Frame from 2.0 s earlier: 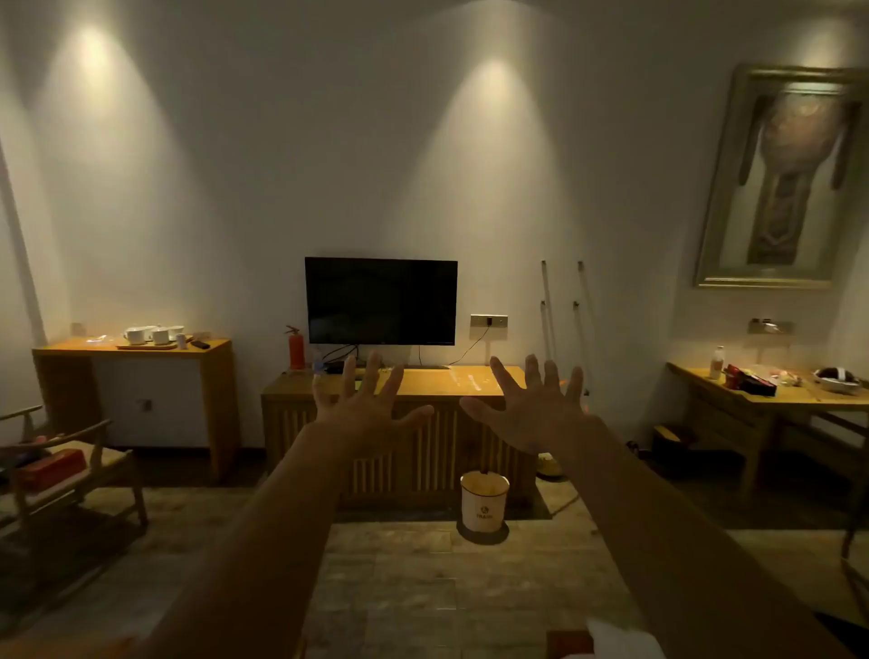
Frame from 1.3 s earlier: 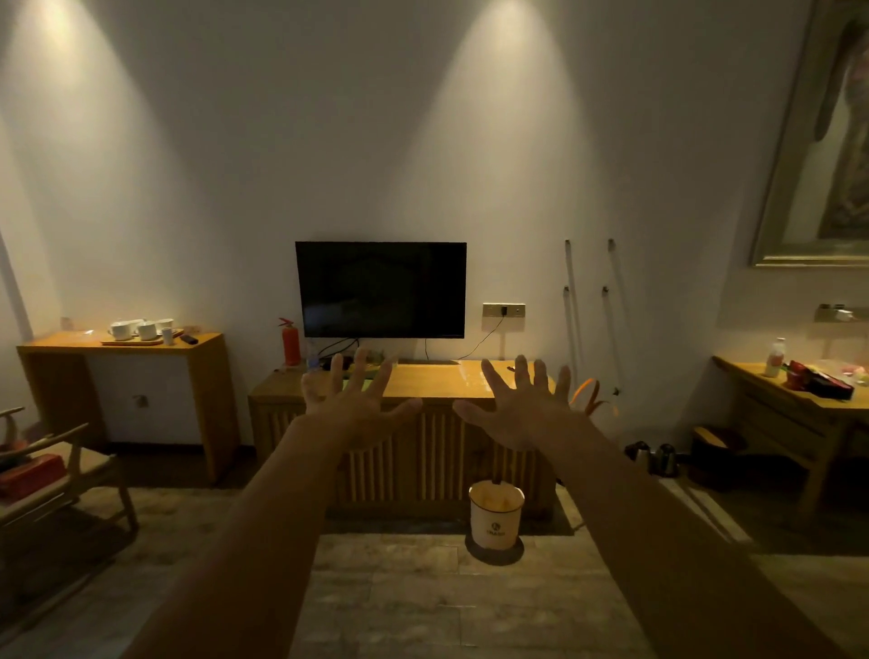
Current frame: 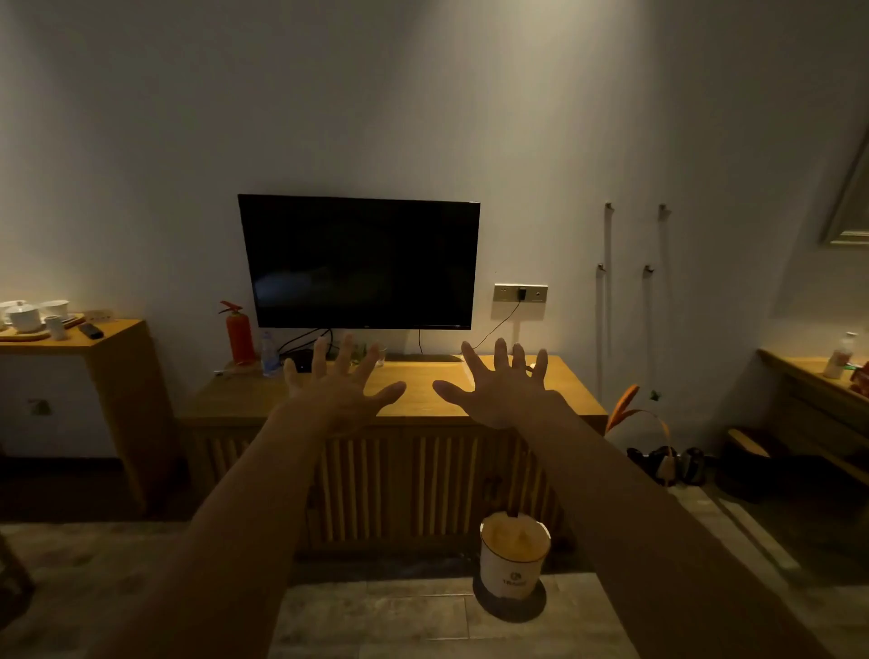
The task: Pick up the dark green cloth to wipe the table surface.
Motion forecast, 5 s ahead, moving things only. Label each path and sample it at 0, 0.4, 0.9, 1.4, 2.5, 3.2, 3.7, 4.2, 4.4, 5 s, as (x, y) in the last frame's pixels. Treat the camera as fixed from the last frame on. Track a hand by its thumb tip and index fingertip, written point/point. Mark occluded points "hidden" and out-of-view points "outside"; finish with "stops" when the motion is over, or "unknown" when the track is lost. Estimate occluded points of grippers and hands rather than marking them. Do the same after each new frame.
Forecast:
dark green cloth: hidden hidden (335, 378) (335, 378) (335, 378) (336, 381) (339, 373) (384, 353) (413, 354) (460, 350)
left hand: (396, 391)/(377, 340) (409, 339)/(390, 306) (396, 343)/(381, 321) (386, 332)/(373, 315) (339, 361)/(326, 357) (320, 377)/(314, 380) (321, 375)/(318, 374) (364, 352)/(363, 350) (392, 356)/(391, 353) (438, 348)/(437, 352)
right hand: (442, 384)/(466, 338) (440, 340)/(455, 313) (421, 343)/(435, 327) (400, 325)/(414, 313) (373, 352)/(376, 348) (351, 373)/(359, 378) (357, 363)/(359, 365) (404, 345)/(404, 348) (432, 344)/(432, 347) (481, 340)/(481, 342)

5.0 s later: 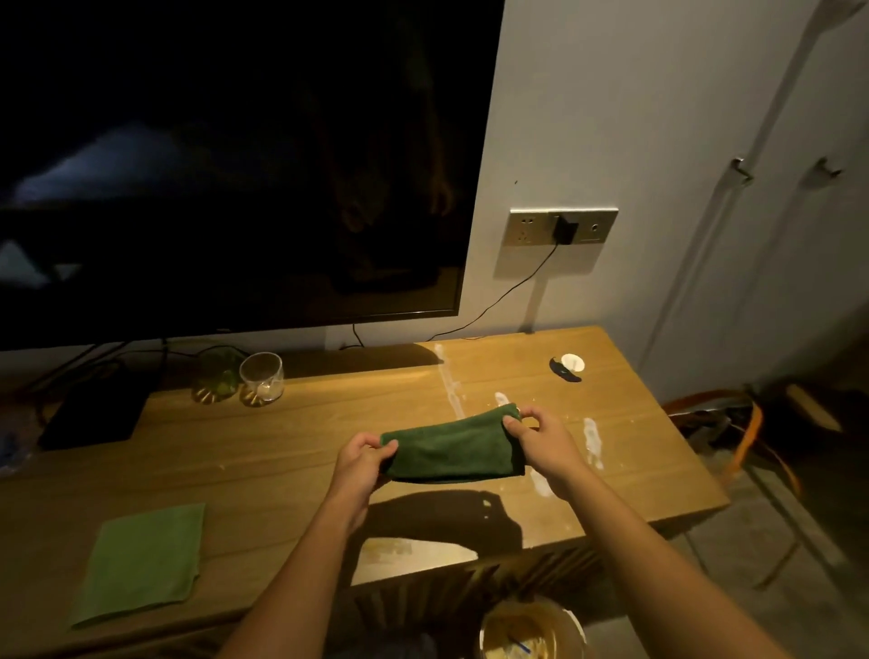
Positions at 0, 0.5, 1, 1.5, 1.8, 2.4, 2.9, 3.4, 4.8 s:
dark green cloth: (452, 448) (446, 372) (442, 348) (441, 351) (438, 348) (444, 382) (438, 426) (436, 457) (527, 523)
left hand: (395, 444)/(391, 450) (407, 378)/(402, 360) (409, 351)/(406, 353) (424, 359)/(429, 342) (422, 358)/(427, 336) (424, 388)/(430, 371) (414, 436)/(420, 415) (412, 479)/(417, 451) (517, 542)/(511, 521)
right hand: (506, 418)/(506, 424) (482, 350)/(483, 351) (473, 330)/(474, 332) (444, 356)/(448, 338) (446, 352)/(446, 334) (464, 391)/(449, 372) (463, 441)/(444, 411) (465, 462)/(437, 441) (546, 527)/(536, 515)

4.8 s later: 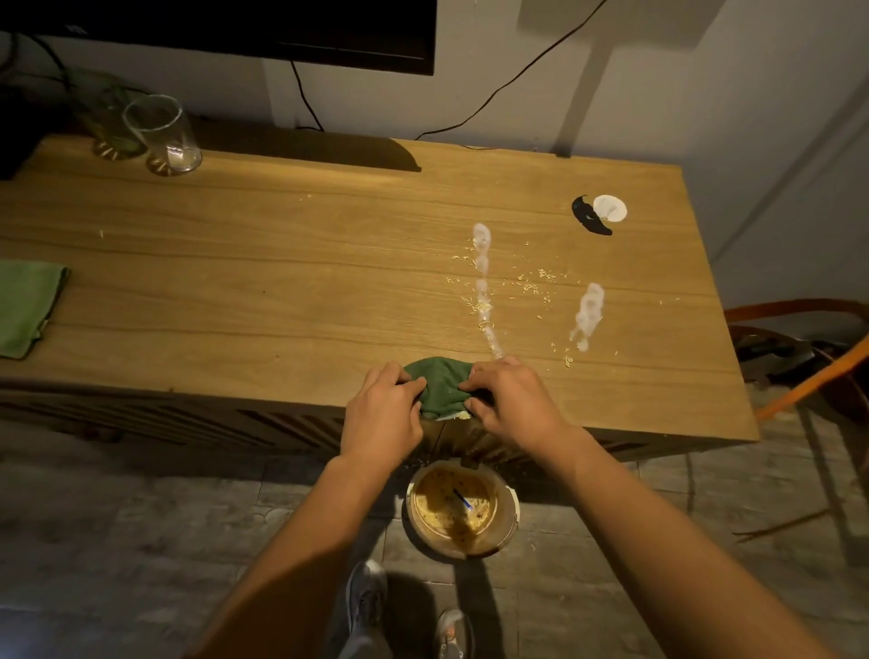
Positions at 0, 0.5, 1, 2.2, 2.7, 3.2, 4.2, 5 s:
dark green cloth: (443, 386) (461, 423) (485, 460) (494, 154) (477, 184) (476, 198) (471, 277) (472, 332)
left hand: (418, 403)/(423, 377) (426, 441)/(440, 415) (454, 474)/(467, 451) (463, 150)/(473, 144) (445, 189)/(461, 173) (450, 198)/(457, 186) (444, 282)/(446, 265) (443, 340)/(448, 315)
right hand: (465, 397)/(459, 380) (492, 453)/(484, 437) (516, 471)/(508, 456) (528, 154)/(521, 144) (500, 189)/(497, 175) (501, 198)/(500, 197) (509, 292)/(496, 262) (523, 345)/(498, 311)

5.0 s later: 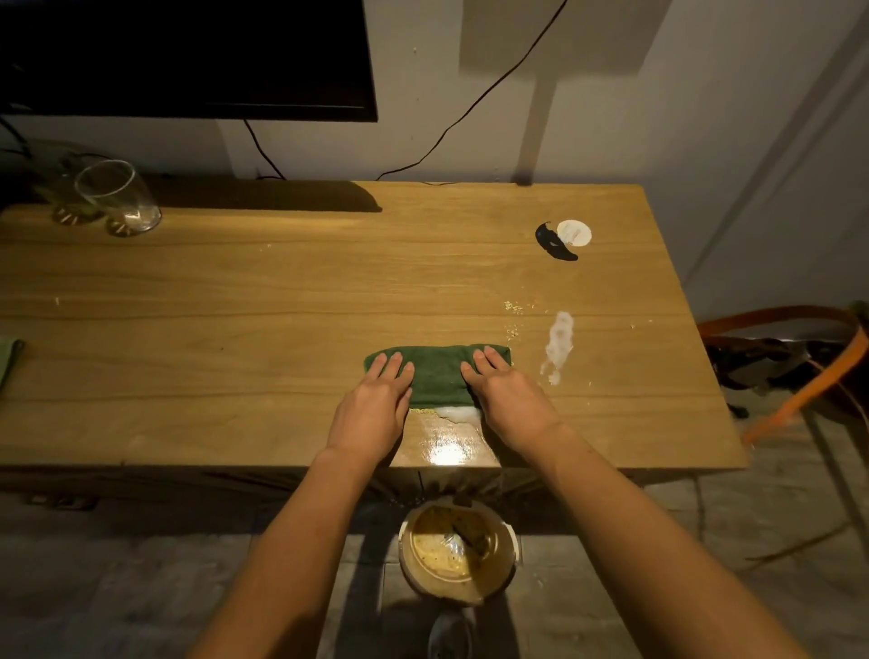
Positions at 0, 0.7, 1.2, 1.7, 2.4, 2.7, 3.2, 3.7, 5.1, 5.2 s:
dark green cloth: (437, 375) (448, 441) (454, 468) (457, 471) (507, 232) (518, 183) (519, 201) (528, 250) (515, 379) (511, 389)
left hand: (406, 386)/(411, 359) (393, 460)/(420, 418) (387, 508)/(421, 447) (390, 495)/(428, 444) (453, 237)/(478, 222) (474, 182)/(491, 178) (483, 198)/(498, 196) (484, 253)/(501, 248) (466, 381)/(488, 361) (459, 395)/(483, 370)
right hand: (491, 384)/(463, 350) (512, 453)/(477, 411) (503, 500)/(486, 451) (508, 501)/(490, 463) (568, 252)/(545, 243) (563, 197)/(548, 192) (554, 203)/(547, 200) (562, 258)/(552, 251) (558, 390)/(546, 382) (554, 398)/(541, 387)

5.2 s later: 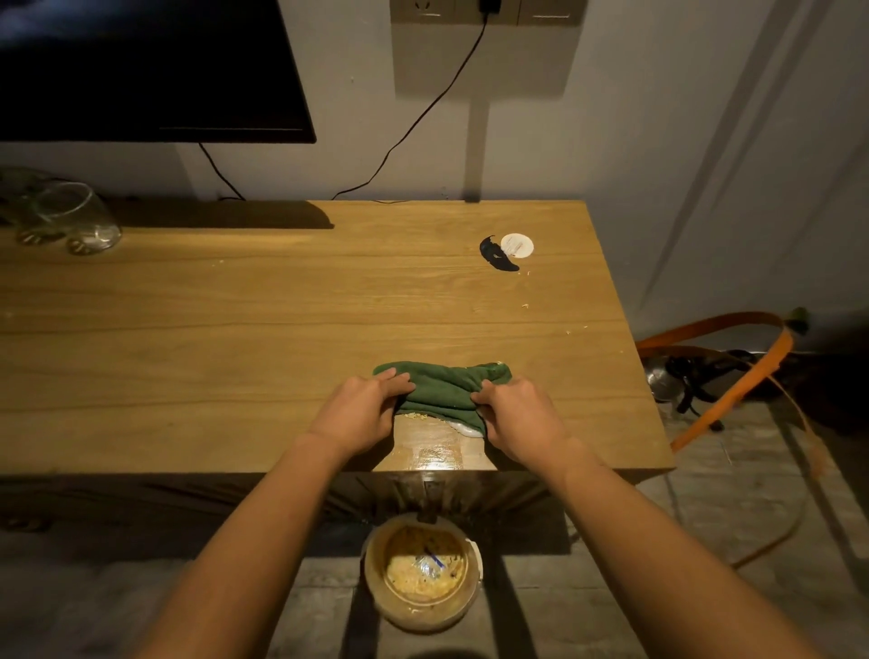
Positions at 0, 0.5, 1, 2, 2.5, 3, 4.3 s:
dark green cloth: (441, 393) (426, 456) (414, 584) (538, 294) (539, 236) (535, 246) (505, 382)
left hand: (390, 400)/(415, 374) (386, 487)/(412, 451) (356, 599)/(386, 569) (482, 286)/(503, 267) (503, 227)/(514, 218) (508, 253)/(511, 244) (468, 372)/(487, 344)
right hand: (481, 400)/(472, 391) (455, 483)/(445, 453) (458, 598)/(444, 572) (595, 283)/(580, 284) (578, 219)/(571, 225) (565, 251)/(556, 245) (537, 408)/(535, 391)

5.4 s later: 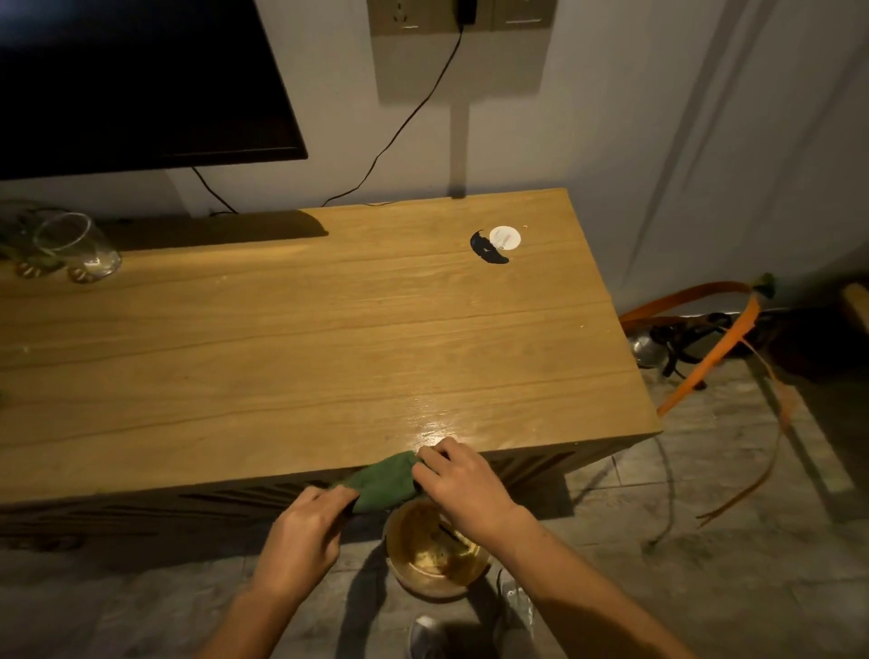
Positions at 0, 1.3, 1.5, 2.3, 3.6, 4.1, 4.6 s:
dark green cloth: (383, 484) (521, 199) (522, 202) (542, 252) (573, 334) (519, 422) (425, 524)
left hand: (344, 531)/(361, 499) (492, 191)/(497, 183) (491, 195)/(499, 189) (508, 246)/(517, 237) (534, 325)/(545, 317) (480, 419)/(493, 399) (382, 543)/(388, 531)
right hand: (444, 496)/(422, 474) (548, 194)/(544, 187) (550, 196)/(543, 189) (569, 263)/(563, 257) (610, 353)/(601, 340) (557, 444)/(550, 432) (473, 511)/(462, 499)

